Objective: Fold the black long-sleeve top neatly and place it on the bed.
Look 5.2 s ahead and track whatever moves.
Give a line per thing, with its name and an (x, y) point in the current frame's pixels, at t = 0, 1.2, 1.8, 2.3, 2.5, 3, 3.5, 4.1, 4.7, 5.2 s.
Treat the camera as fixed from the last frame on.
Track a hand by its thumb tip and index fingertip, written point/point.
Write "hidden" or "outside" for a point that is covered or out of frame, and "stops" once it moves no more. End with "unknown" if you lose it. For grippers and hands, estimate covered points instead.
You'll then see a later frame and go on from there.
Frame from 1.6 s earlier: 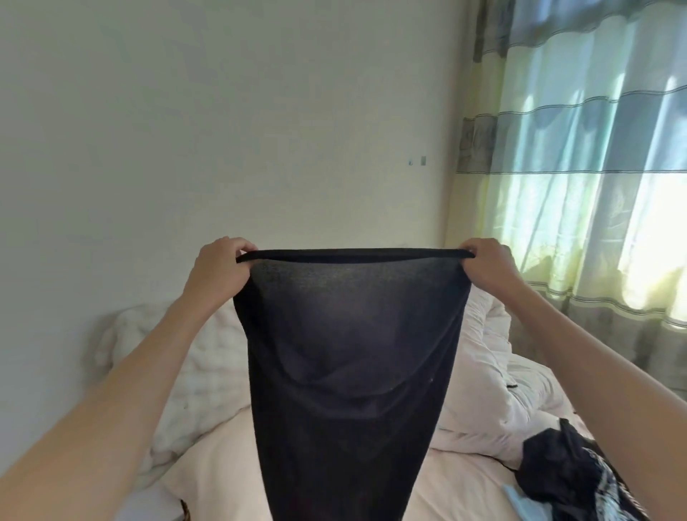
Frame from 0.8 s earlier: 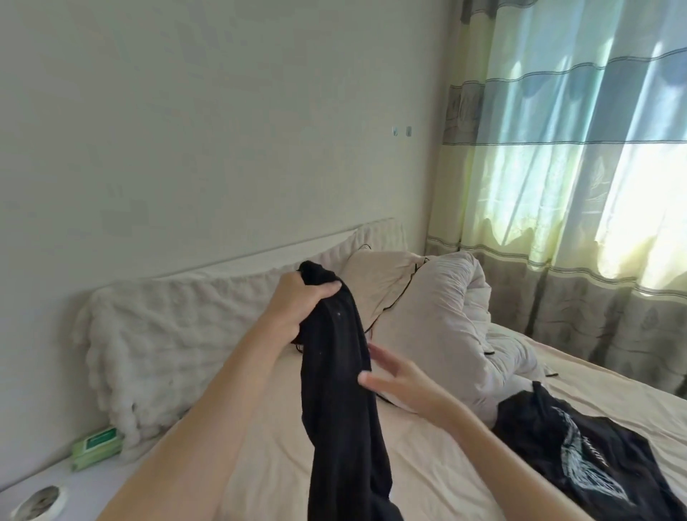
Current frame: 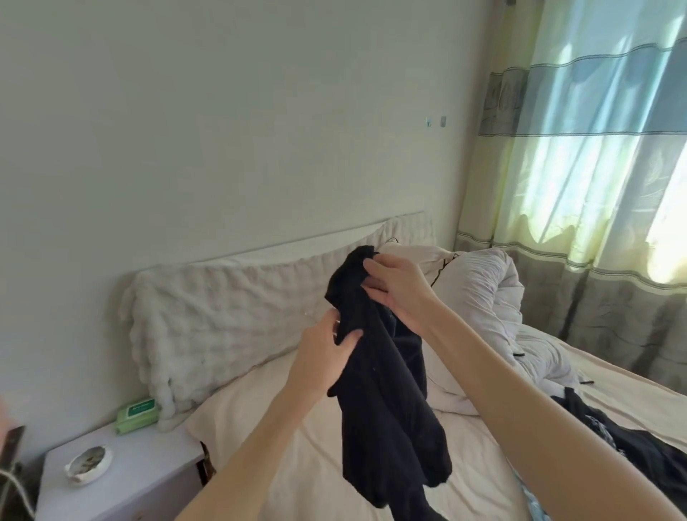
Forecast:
black long-sleeve top: (386, 397) (407, 403) (389, 423) (363, 418) (367, 408) (368, 441) (405, 483) (414, 470) (403, 495) (414, 462)
left hand: (358, 323)/(348, 315) (398, 346)/(400, 345) (374, 288)/(388, 282) (295, 275)/(307, 269) (300, 323)/(297, 317) (317, 346)/(318, 345) (381, 366)/(378, 338) (420, 440)/(413, 418) (394, 429)/(398, 431) (378, 324)/(393, 329)
right hand: (361, 261)/(356, 263) (397, 290)/(390, 285) (411, 323)/(411, 318) (463, 310)/(451, 305) (472, 291)/(454, 284) (436, 318)/(430, 319) (403, 312)/(415, 320) (439, 304)/(427, 300) (468, 329)/(462, 328) (425, 365)/(428, 354)

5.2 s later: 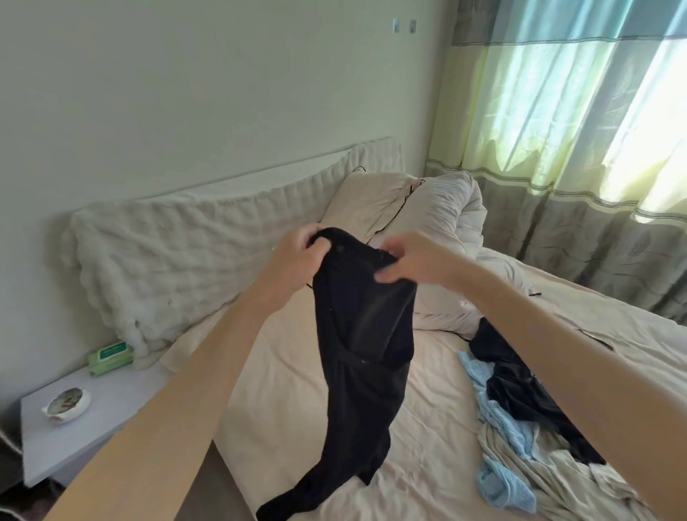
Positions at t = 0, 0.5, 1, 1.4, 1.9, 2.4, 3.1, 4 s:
black long-sleeve top: (363, 365) (344, 384) (357, 402) (354, 396) (312, 499) outside outside outside
left hand: (326, 241)/(342, 244) (314, 244)/(315, 237) (258, 309)/(261, 301) (264, 285)/(265, 282) (166, 332)/(172, 349) (88, 331)/(77, 356) (79, 352)/(88, 358) (127, 439)/(136, 436)
right hand: (376, 278)/(377, 267) (432, 277)/(425, 276) (447, 325)/(439, 323) (465, 245)/(447, 236) (437, 324)/(451, 350) (462, 383)/(460, 384) (431, 361)/(412, 373) (422, 477)/(416, 468)

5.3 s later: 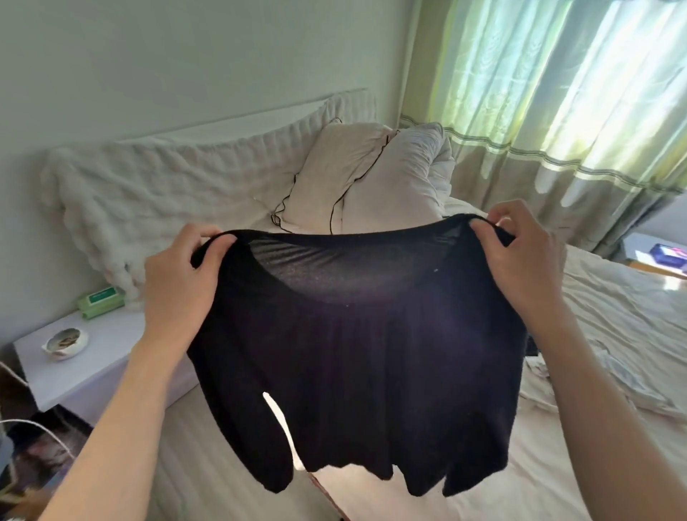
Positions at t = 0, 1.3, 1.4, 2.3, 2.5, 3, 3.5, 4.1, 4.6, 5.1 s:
black long-sleeve top: (360, 354) (337, 370) (338, 377) (338, 377) (338, 377) (336, 382) (331, 382) (336, 382) (331, 381) (331, 380)
left hand: (229, 232)/(227, 234) (289, 297)/(282, 292) (281, 306)/(275, 306) (276, 364)/(271, 368) (287, 390)/(286, 398) (293, 412)/(286, 412) (269, 426)/(263, 432) (402, 475)/(392, 452) (427, 482)/(417, 476) (435, 467)/(436, 465)
right hand: (473, 215)/(485, 219) (351, 289)/(354, 282) (346, 300)/(349, 292) (318, 387)/(323, 376) (332, 408)/(338, 394) (389, 417)/(403, 415) (386, 430)/(395, 425) (429, 429)/(426, 430) (428, 432)/(428, 443) (438, 450)/(442, 460)

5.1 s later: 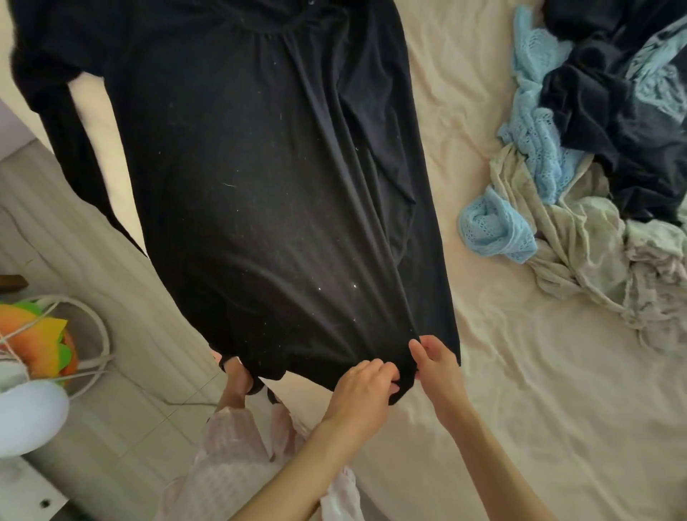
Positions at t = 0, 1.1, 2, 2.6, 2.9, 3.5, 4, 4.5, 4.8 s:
black long-sleeve top: (263, 177) (284, 187) (276, 196) (278, 185) (265, 191) (268, 188) (273, 179) (275, 190) (285, 186)
left hand: (399, 374)/(400, 364) (200, 307)/(184, 303) (159, 372)/(147, 368) (307, 312)/(302, 289) (355, 272)/(350, 254) (318, 264)/(331, 253) (202, 221)/(182, 196) (283, 112)/(282, 117) (293, 104)/(293, 114)
right hand: (412, 342)/(412, 360) (415, 351)/(406, 362) (413, 373)/(408, 390) (488, 286)/(482, 295) (348, 332)/(333, 331) (383, 259)/(367, 276) (355, 179)/(339, 195) (361, 95)/(348, 104) (417, 109)/(402, 107)

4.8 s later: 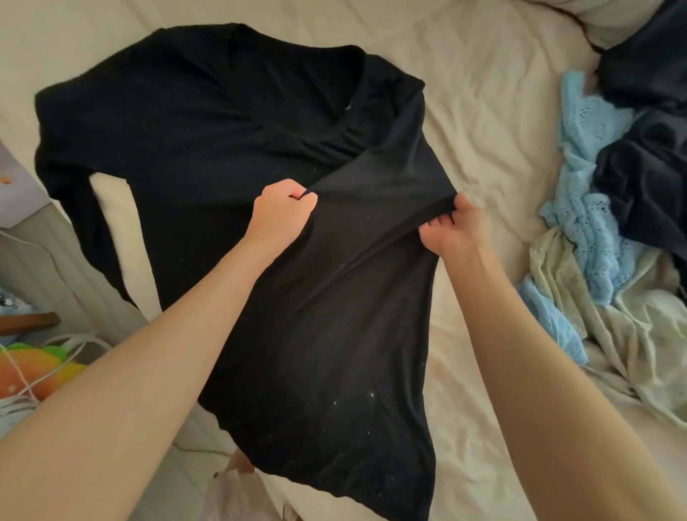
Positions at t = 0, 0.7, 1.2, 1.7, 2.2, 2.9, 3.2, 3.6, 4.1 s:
black long-sleeve top: (301, 258) (307, 256) (301, 253) (290, 257) (296, 261) (282, 265) (282, 268) (276, 267) (251, 269)
left hand: (308, 193)/(308, 205) (421, 89)/(413, 102) (337, 166)/(336, 153) (223, 279)/(222, 277) (160, 267)/(171, 266) (130, 373)/(142, 364) (141, 385)/(152, 373) (89, 234)/(57, 204) (14, 230)/(22, 223)
right hand: (445, 192)/(429, 189) (434, 210)/(424, 201) (392, 230)/(375, 237) (289, 299)/(309, 315) (318, 294)/(316, 293) (195, 360)/(195, 358) (210, 385)/(216, 387) (194, 319)/(211, 275) (202, 313)/(218, 271)

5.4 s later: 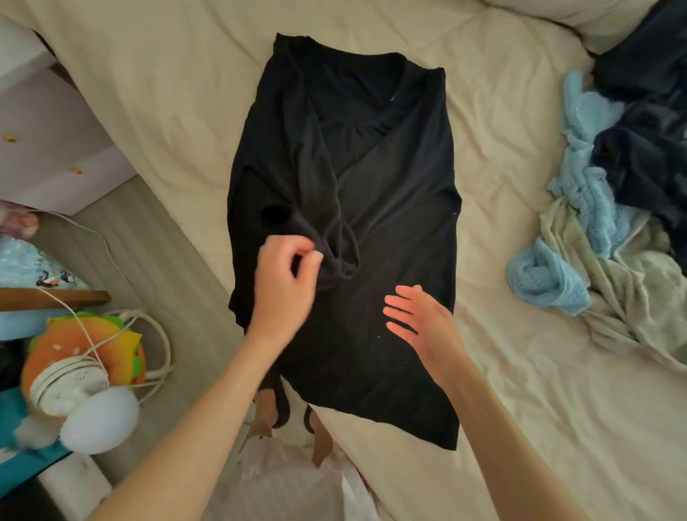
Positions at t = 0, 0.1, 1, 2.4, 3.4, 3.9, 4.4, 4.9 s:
black long-sleeve top: (349, 236) (347, 233) (346, 231) (346, 235) (338, 210) (336, 215) (339, 224) (339, 221)
left hand: (316, 247)/(317, 243) (394, 310)/(395, 308) (323, 243)/(309, 235) (262, 198)/(260, 202) (222, 156)/(227, 161) (251, 200)/(250, 199) (261, 205)/(260, 207) (274, 211)/(266, 216)
right hand: (410, 284)/(394, 287) (455, 286)/(417, 289) (488, 339)/(493, 334) (357, 171)/(350, 174) (259, 45)/(262, 47) (305, 153)/(306, 156) (324, 175)/(325, 182) (336, 249)/(335, 248)

